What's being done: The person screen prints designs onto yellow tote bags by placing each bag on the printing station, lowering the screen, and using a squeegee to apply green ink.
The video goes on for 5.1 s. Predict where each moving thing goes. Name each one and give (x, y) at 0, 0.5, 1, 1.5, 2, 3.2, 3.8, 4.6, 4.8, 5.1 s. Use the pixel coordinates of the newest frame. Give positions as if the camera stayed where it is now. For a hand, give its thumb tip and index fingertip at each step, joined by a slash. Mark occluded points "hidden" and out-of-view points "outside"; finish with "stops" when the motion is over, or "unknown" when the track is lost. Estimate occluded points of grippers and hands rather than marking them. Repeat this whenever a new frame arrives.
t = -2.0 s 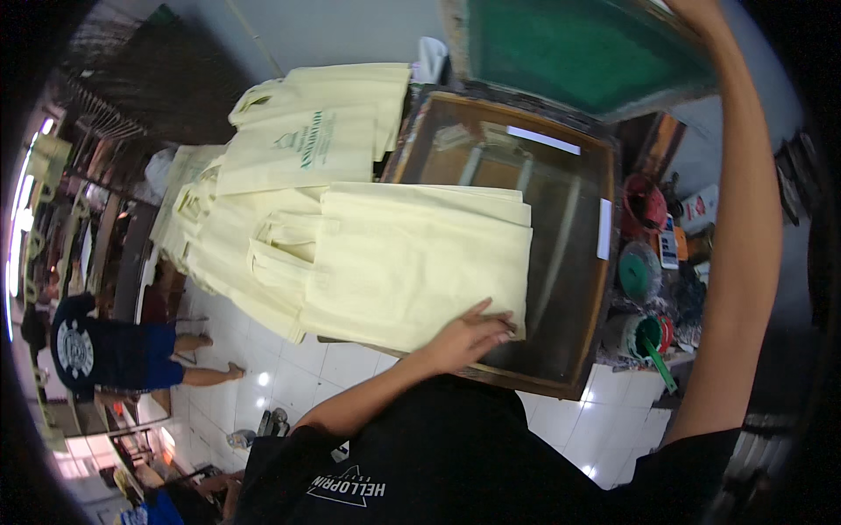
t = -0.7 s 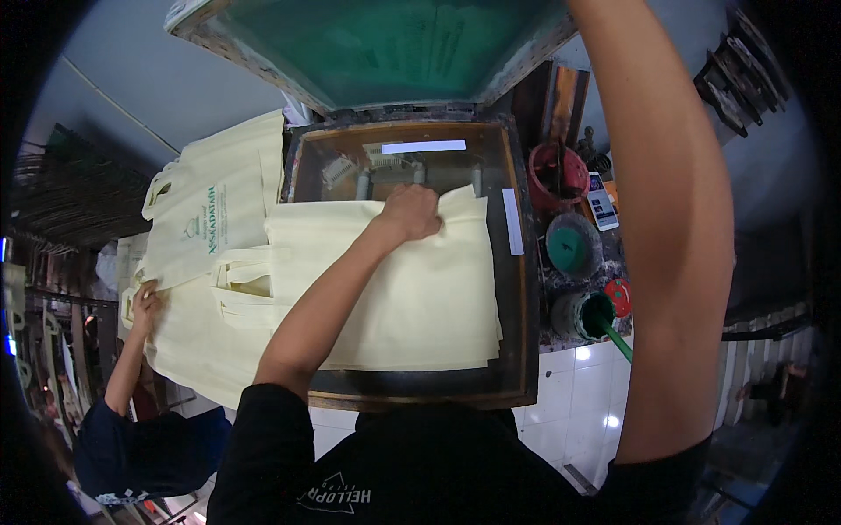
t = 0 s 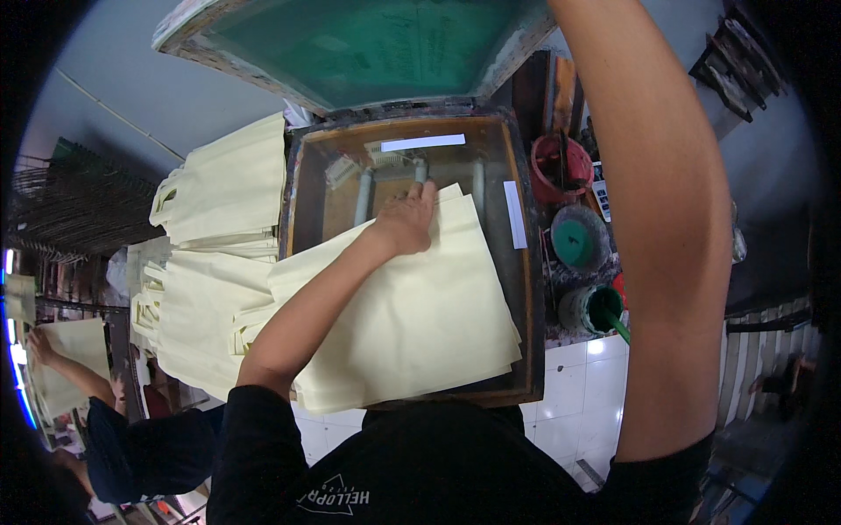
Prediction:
screen printing frame with green mesh: (368, 39) (365, 43) (372, 42) (370, 38) (367, 34) (370, 39) (367, 36) (375, 42) (368, 69) (374, 197)
yellow tote bag: (394, 302) (396, 327) (394, 290) (387, 253) (392, 246) (397, 239) (401, 236) (406, 233) (405, 235) (379, 266)
left hand: (421, 240)/(429, 190) (413, 272)/(423, 252) (424, 230)/(419, 184) (449, 209)/(436, 174) (440, 173)/(439, 165) (501, 201)/(477, 158) (506, 196)/(473, 152) (510, 194)/(473, 149) (509, 178)/(467, 132) (349, 281)/(378, 259)
right hand: outside outside outside outside outside outside outside outside outside (407, 197)/(419, 172)

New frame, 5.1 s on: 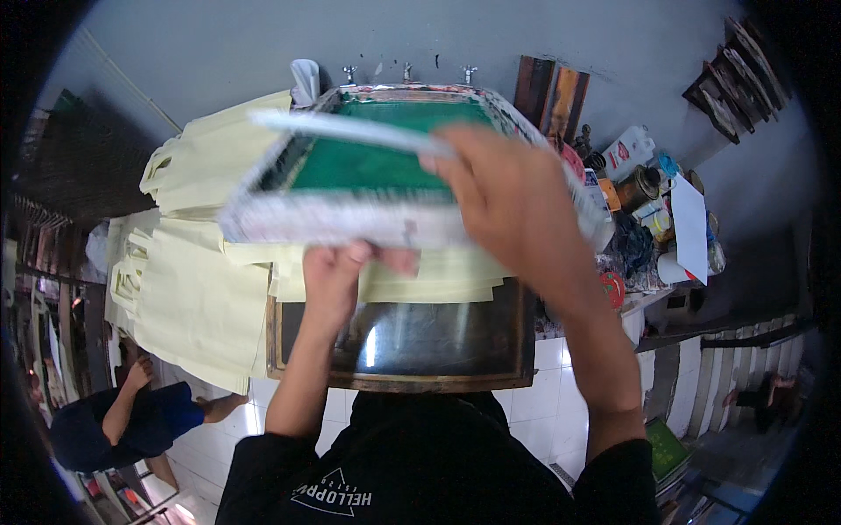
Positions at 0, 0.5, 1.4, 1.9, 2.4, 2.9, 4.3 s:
screen printing frame with green mesh: (394, 164) (406, 202) (410, 207) (407, 201) (407, 201) (407, 201) (407, 28)
metal squeegee: (381, 136) (394, 250) (396, 113) (402, 131) (401, 194) (400, 289) hidden
yellow tote bag: (392, 231) hidden hidden hidden hidden hidden (223, 234)
left hand: (364, 241)/(389, 227) (392, 319)/(399, 330) (386, 340)/(404, 334) (375, 130)/(369, 119) (372, 196)/(363, 185) (365, 308)/(348, 261) (210, 222)/(190, 203)
right hand: (435, 160)/(444, 142) (433, 262)/(444, 255) (417, 114)/(430, 107) (414, 141)/(446, 130) (416, 206)/(455, 193) (427, 293)/(452, 284) outside

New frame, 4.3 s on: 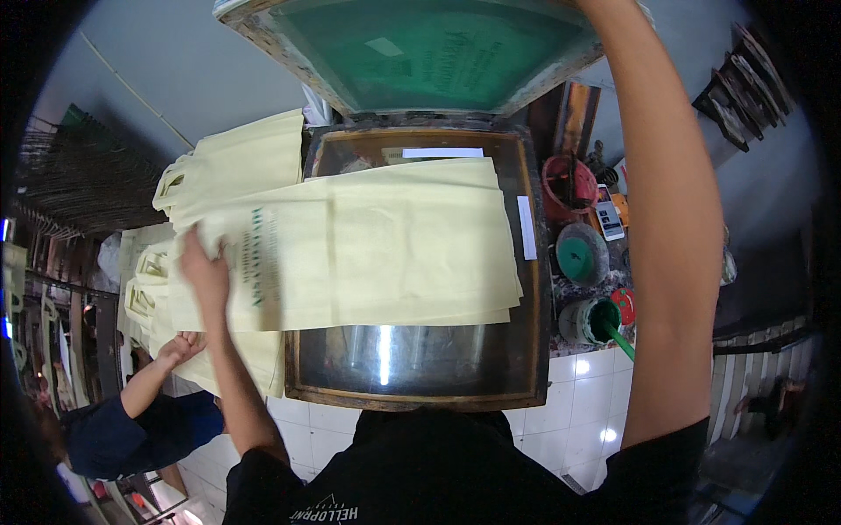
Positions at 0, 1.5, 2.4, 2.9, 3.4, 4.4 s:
screen printing frame with green mesh: (420, 47) (413, 48) (414, 54) (420, 55) (422, 56) (422, 226)
yellow tote bag: (243, 265) (126, 303) hidden hidden hidden hidden
yellow tote bag: (410, 245) (426, 233) (427, 236) (431, 235) (432, 238) hidden
left hand: (226, 242)/(206, 224) (505, 206)/(494, 167) (512, 213)/(488, 167) (518, 217)/(486, 167) (519, 215)/(486, 163) (413, 341)/(418, 359)
right hand: outside outside outside outside outside (458, 294)/(467, 284)

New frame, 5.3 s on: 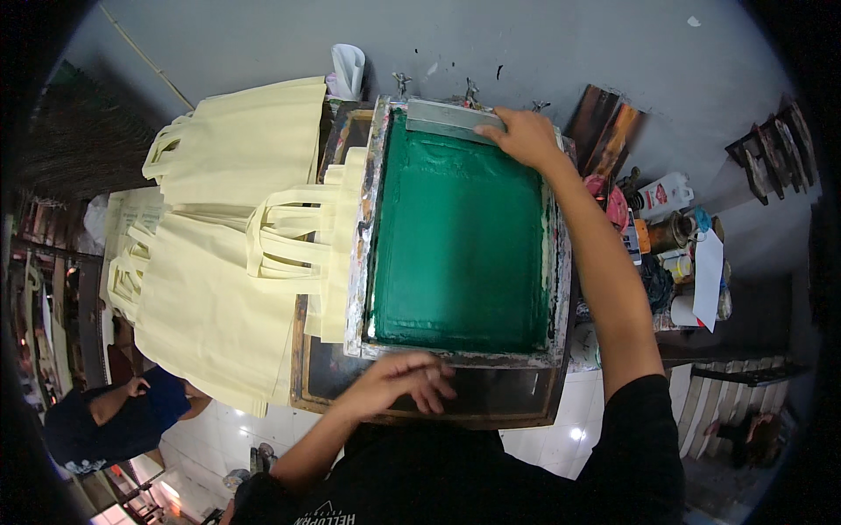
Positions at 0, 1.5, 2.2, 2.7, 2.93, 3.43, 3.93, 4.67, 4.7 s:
screen printing frame with green mesh: (460, 234) (469, 240) (494, 67) (494, 44) (498, 48) (508, 49) (502, 38) stops
metal squeegee: (455, 122) (448, 337) hidden hidden hidden hidden hidden hidden hidden
yellow tote bag: hidden hidden (476, 270) (242, 317) (242, 317) (242, 317) (242, 317) hidden hidden
yellow tote bag: hidden hidden hidden (434, 249) (437, 246) (437, 244) (465, 231) (446, 249) (446, 248)
left hand: (430, 365)/(446, 362) (394, 362)/(350, 304) (335, 240)/(320, 233) (437, 208)/(426, 177) (538, 218)/(505, 170) (485, 175)/(481, 155) (415, 166)/(413, 152) (530, 205)/(525, 165) (534, 213)/(526, 171)
right hand: (478, 133)/(498, 125) (492, 349)/(501, 339) outside/(665, 14) outside outside outside outside outside outside

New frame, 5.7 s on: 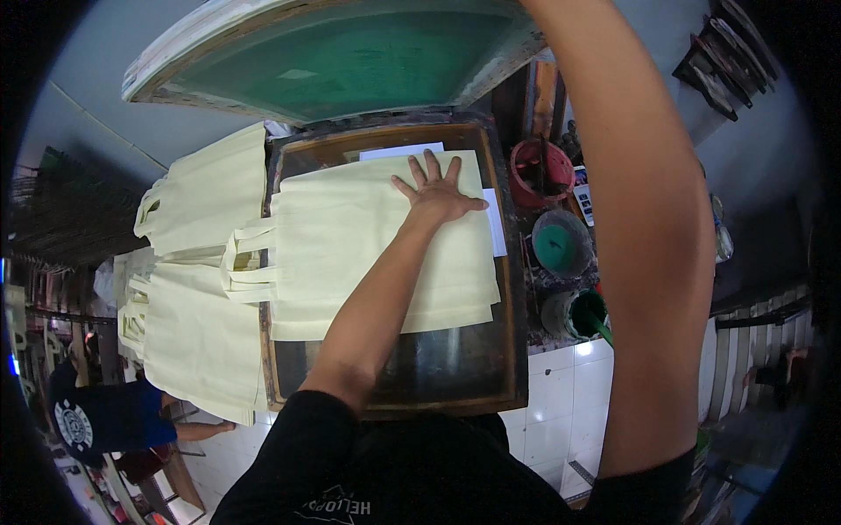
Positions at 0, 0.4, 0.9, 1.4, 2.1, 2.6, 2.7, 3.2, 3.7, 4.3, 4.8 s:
screen printing frame with green mesh: (348, 59) (357, 123) (389, 225) (390, 226) (383, 227) (383, 227) (383, 227) (383, 227) (332, 173) (356, 60) (348, 59)
metal squeegee: hidden (321, 43) (375, 277) (368, 270) (371, 145) (372, 199) (374, 217) (383, 321) (300, 135) hidden hidden
yellow tote bag: (386, 240) (378, 246) hidden hidden hidden hidden hidden hidden (308, 296) (295, 252) (134, 336)
yellow tote bag: (395, 285) (395, 285) (395, 285) (395, 285) (395, 285) (395, 285) (395, 285) (395, 285) (395, 285) (395, 285) (381, 249)
left hand: (487, 210)/(453, 159) (448, 205)/(427, 167) (389, 351)/(397, 361) (389, 356)/(396, 367) (351, 238)/(354, 224) (345, 202)/(342, 192) (345, 223)/(340, 212) (352, 349)/(325, 301) (294, 268)/(255, 236) (207, 267)/(199, 261) (473, 209)/(445, 170)
right hand: outside (354, 64)/(383, 46) (414, 293)/(420, 285) (403, 274)/(413, 269) (381, 152)/(414, 138) (386, 206)/(420, 191) (388, 226)/(421, 211) (412, 328)/(427, 315) (397, 150)/(405, 125) outside outside

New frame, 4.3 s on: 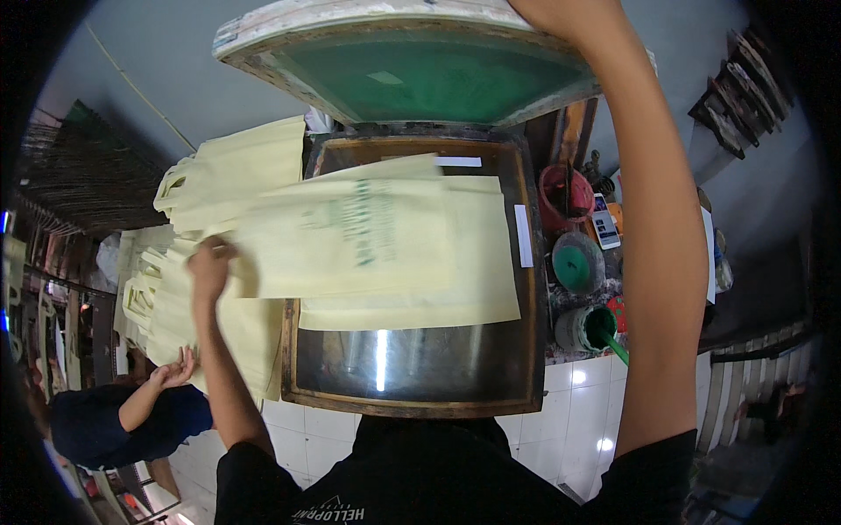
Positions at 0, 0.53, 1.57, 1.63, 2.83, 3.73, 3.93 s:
screen printing frame with green mesh: (420, 68) (414, 66) (422, 74) (407, 84) (426, 235) stops
metal squeegee: hidden hidden hidden hidden (403, 221) (404, 162) (404, 186)
yellow tote bag: (344, 239) (170, 297) (170, 297) (170, 297) hidden hidden hidden
yellow tote bag: (427, 269) (423, 249) (435, 233) (427, 241) hidden hidden hidden
left hand: (229, 251)/(220, 244) (499, 223)/(475, 184) (525, 200)/(485, 150) (520, 196)/(482, 153) (414, 358)/(418, 364) (377, 162)/(373, 152) (382, 185)/(376, 179)
right hand: outside outside outside outside (440, 228)/(447, 220) (411, 174)/(443, 160) (415, 196)/(448, 182)

